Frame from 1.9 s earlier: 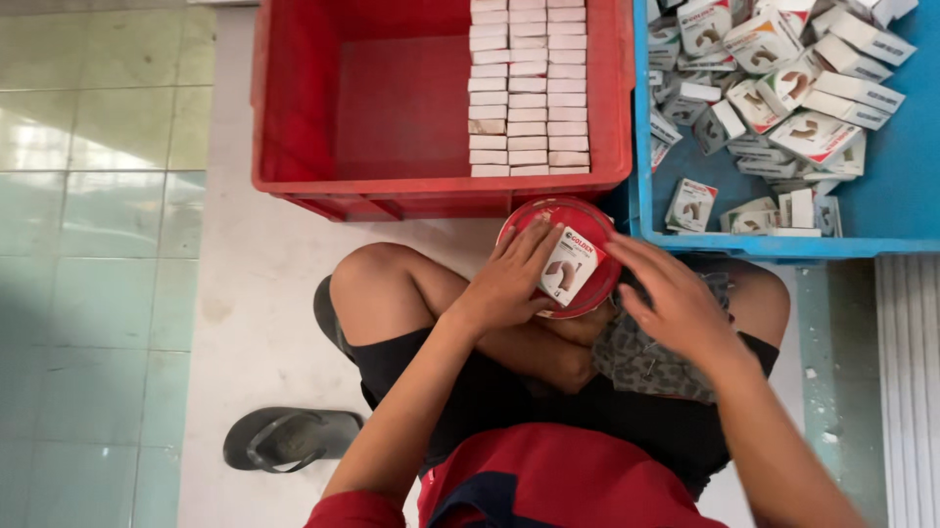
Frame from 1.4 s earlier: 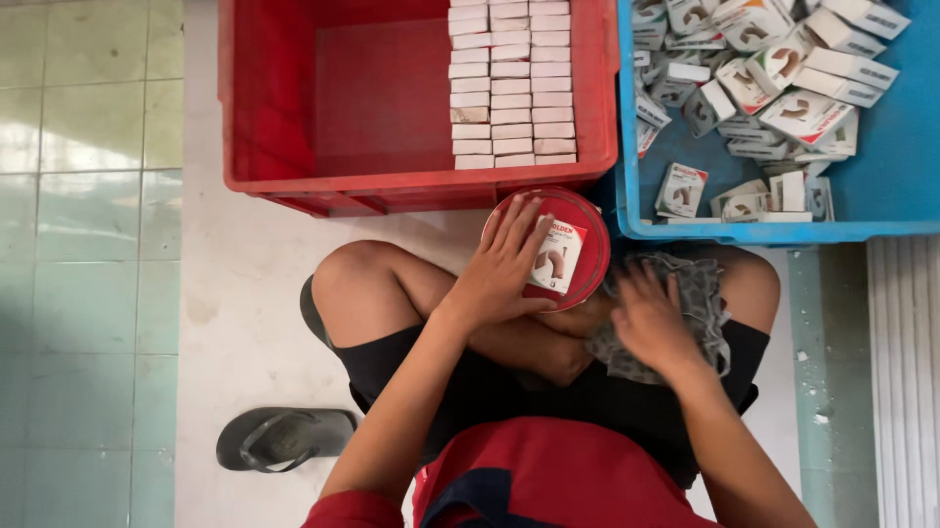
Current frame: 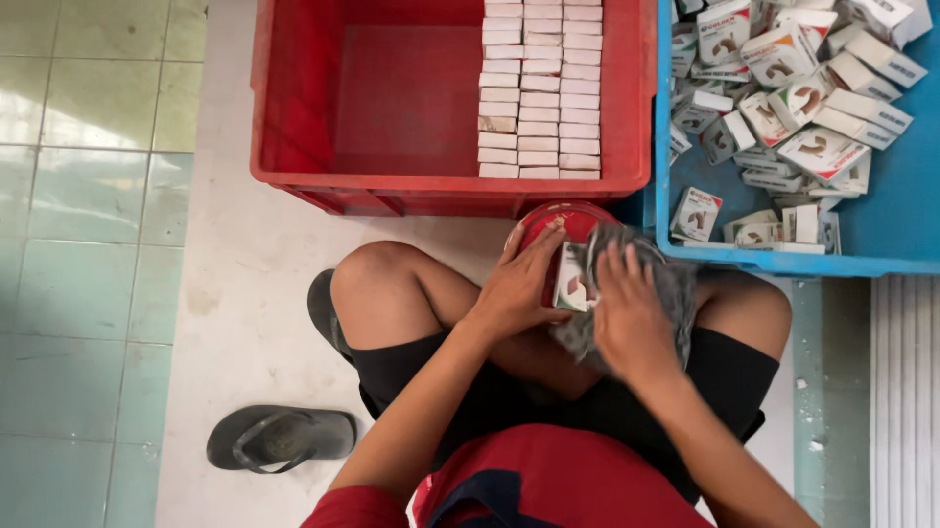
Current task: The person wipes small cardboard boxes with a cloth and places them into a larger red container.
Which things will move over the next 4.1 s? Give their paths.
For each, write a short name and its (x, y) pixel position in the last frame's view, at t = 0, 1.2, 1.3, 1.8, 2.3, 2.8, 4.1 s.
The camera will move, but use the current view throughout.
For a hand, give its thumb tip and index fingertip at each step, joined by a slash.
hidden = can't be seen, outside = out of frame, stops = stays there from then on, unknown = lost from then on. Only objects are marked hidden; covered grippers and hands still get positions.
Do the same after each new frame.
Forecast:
small white printed cardboard box: (574, 277) (565, 273) (566, 274) (573, 281) (582, 270) (572, 269) (590, 263)
grey patterned cloth: (632, 293) (624, 284) (621, 284) (632, 294) (669, 378) (632, 294) (648, 349)
left hand: (565, 316)/(563, 231) (566, 310)/(558, 236) (569, 310)/(562, 235) (560, 301)/(578, 234) (577, 311)/(582, 224) (557, 308)/(570, 227) (591, 318)/(586, 237)
right hand: (603, 305)/(600, 255) (584, 271)/(575, 228) (578, 289)/(568, 240) (597, 274)/(590, 233) (668, 363)/(657, 316) (588, 269)/(592, 233) (632, 345)/(606, 303)

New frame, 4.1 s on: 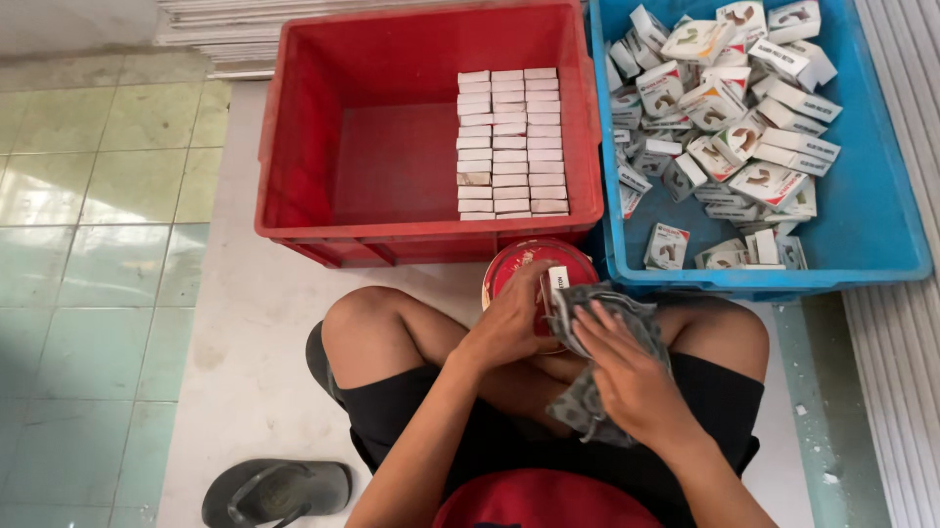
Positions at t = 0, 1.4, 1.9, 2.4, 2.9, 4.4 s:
small white printed cardboard box: (557, 289) (560, 296) (564, 278) (549, 288) (553, 292) (561, 308)
grey patterned cloth: (609, 359) (605, 361) (610, 348) (609, 313) (618, 319) (622, 345)
left hand: (564, 340)/(550, 265) (571, 336)/(583, 272) (550, 291)/(557, 261) (545, 301)/(545, 267) (546, 302)/(547, 268) (557, 328)/(535, 298)
right hand: (600, 361)/(570, 321) (604, 322)/(591, 287) (616, 315)/(599, 278) (575, 308)/(567, 269) (573, 322)/(568, 282) (592, 337)/(587, 304)

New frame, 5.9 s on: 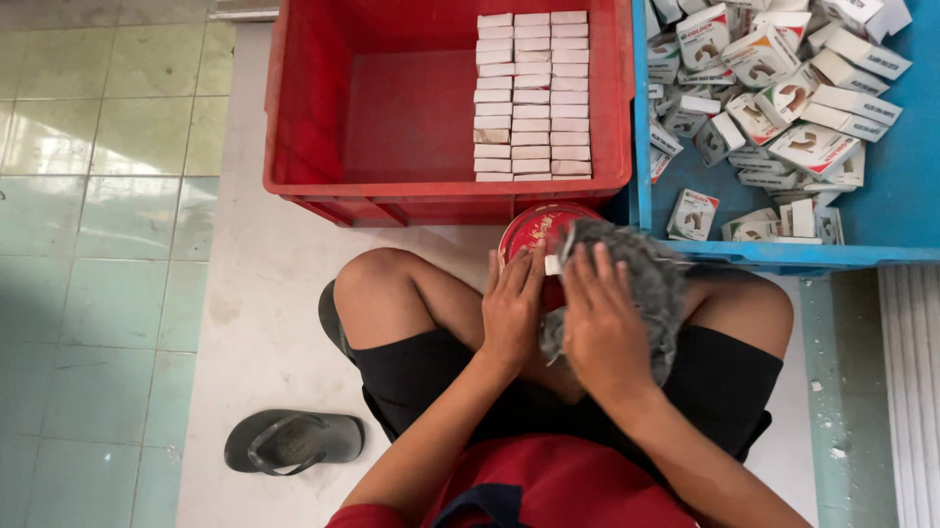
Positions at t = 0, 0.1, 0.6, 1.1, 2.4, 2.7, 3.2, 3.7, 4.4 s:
small white printed cardboard box: (554, 267) (555, 268) (564, 271) (572, 275) (558, 265) (561, 266) (559, 282) (567, 279) (559, 278)
grey patterned cloth: (624, 298) (606, 300) (609, 301) (695, 337) (673, 338) stops
left hand: (535, 270)/(545, 239) (539, 273)/(545, 254) (541, 272)/(550, 259) (547, 284)/(558, 275) (554, 299)/(550, 260) (543, 272)/(551, 254) (546, 287)/(546, 273) (553, 276)/(544, 278) (547, 258)/(543, 263)
right hand: (572, 305)/(567, 260) (550, 309)/(541, 268) (567, 309)/(551, 268) (627, 338)/(632, 294) (557, 285)/(551, 240) (552, 280)/(551, 236) (555, 298)/(568, 240) (559, 295)/(555, 258) (576, 260)/(563, 262)

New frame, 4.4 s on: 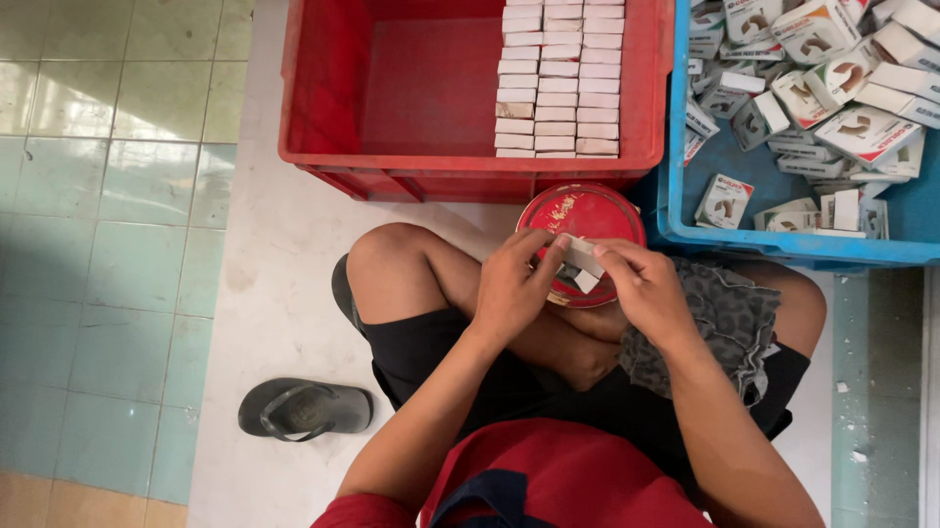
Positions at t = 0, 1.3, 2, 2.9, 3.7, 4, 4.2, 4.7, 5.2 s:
small white printed cardboard box: (579, 264) (585, 247) (583, 240) (590, 244) (589, 237) (596, 239) stops
clear plastic bag of small parts: hidden (584, 250) (591, 233) (601, 220) (587, 243) (597, 244) hidden hidden hidden
left hand: (567, 243)/(563, 247) (548, 256)/(581, 223) (580, 263)/(571, 213) (582, 260)/(571, 208) (580, 257)/(575, 207) (558, 238)/(578, 213) (583, 254)/(588, 228) (584, 244)/(574, 214) (578, 247)/(584, 238)
right hand: (598, 246)/(584, 248) (622, 248)/(606, 249) (614, 221)/(620, 219) (635, 205)/(629, 193) (601, 253)/(597, 237) (639, 248)/(632, 239) (621, 251)/(624, 241) (616, 237)/(613, 228) (614, 237)/(612, 228)

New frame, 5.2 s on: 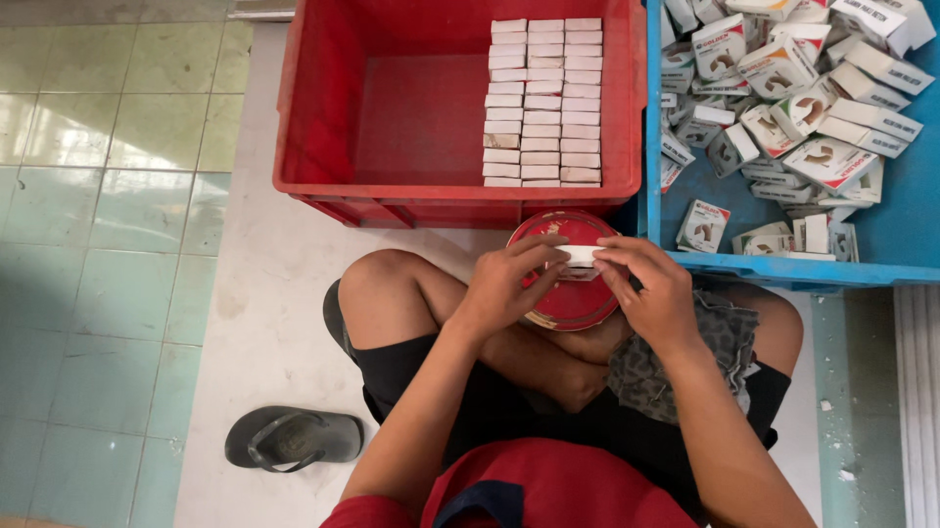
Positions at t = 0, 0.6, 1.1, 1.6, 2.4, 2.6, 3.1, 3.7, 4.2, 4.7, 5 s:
small white printed cardboard box: (579, 261) (578, 256) (574, 280) (573, 292) (491, 167) (492, 179) (496, 172) (503, 197) (502, 212) (506, 190) (506, 190)
left hand: (561, 269)/(566, 261) (560, 272)/(566, 252) (559, 269)/(559, 239) (557, 274)/(557, 251) (478, 165)/(485, 149) (486, 178)/(485, 173) (487, 114)/(483, 152) (498, 168)/(474, 188) (489, 197)/(483, 202) (539, 225)/(538, 215) (576, 297)/(576, 279)
right hand: (595, 259)/(593, 251) (594, 278)/(593, 249) (596, 274)/(599, 237) (592, 290)/(591, 262) (510, 175)/(504, 147) (509, 185)/(511, 166) (513, 184)/(512, 164) (525, 211)/(518, 184) (519, 205)/(520, 203) (568, 265)/(558, 223) (579, 307)/(574, 267)

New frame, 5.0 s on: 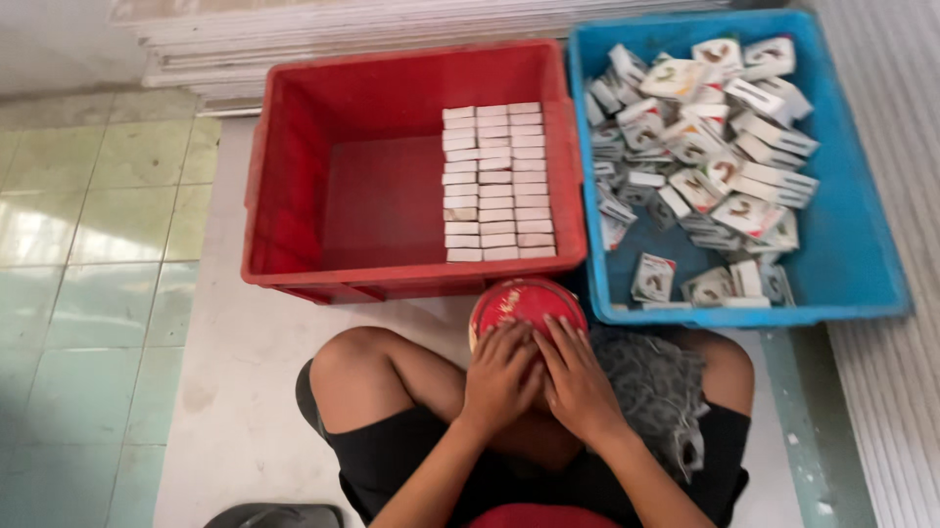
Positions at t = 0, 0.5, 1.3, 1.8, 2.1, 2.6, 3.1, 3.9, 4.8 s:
small white printed cardboard box: (745, 219) (745, 219) (745, 219) (755, 205) (751, 204) (690, 243) (555, 335) (569, 348) (534, 347)
left hand: (538, 363)/(536, 346) (538, 367)/(543, 343) (735, 277)/(741, 253) (789, 190)/(749, 164) (776, 195)/(738, 170) (706, 284)/(662, 239) (545, 366)/(518, 300) (560, 371)/(575, 382) (528, 392)/(524, 309)
right hand: (543, 370)/(534, 332) (542, 371)/(536, 335) (738, 296)/(740, 277) (764, 222)/(799, 180) (763, 224)/(801, 179) (702, 273)/(735, 251) (581, 348)/(588, 325) (596, 362)/(600, 359) (554, 323)/(548, 304)

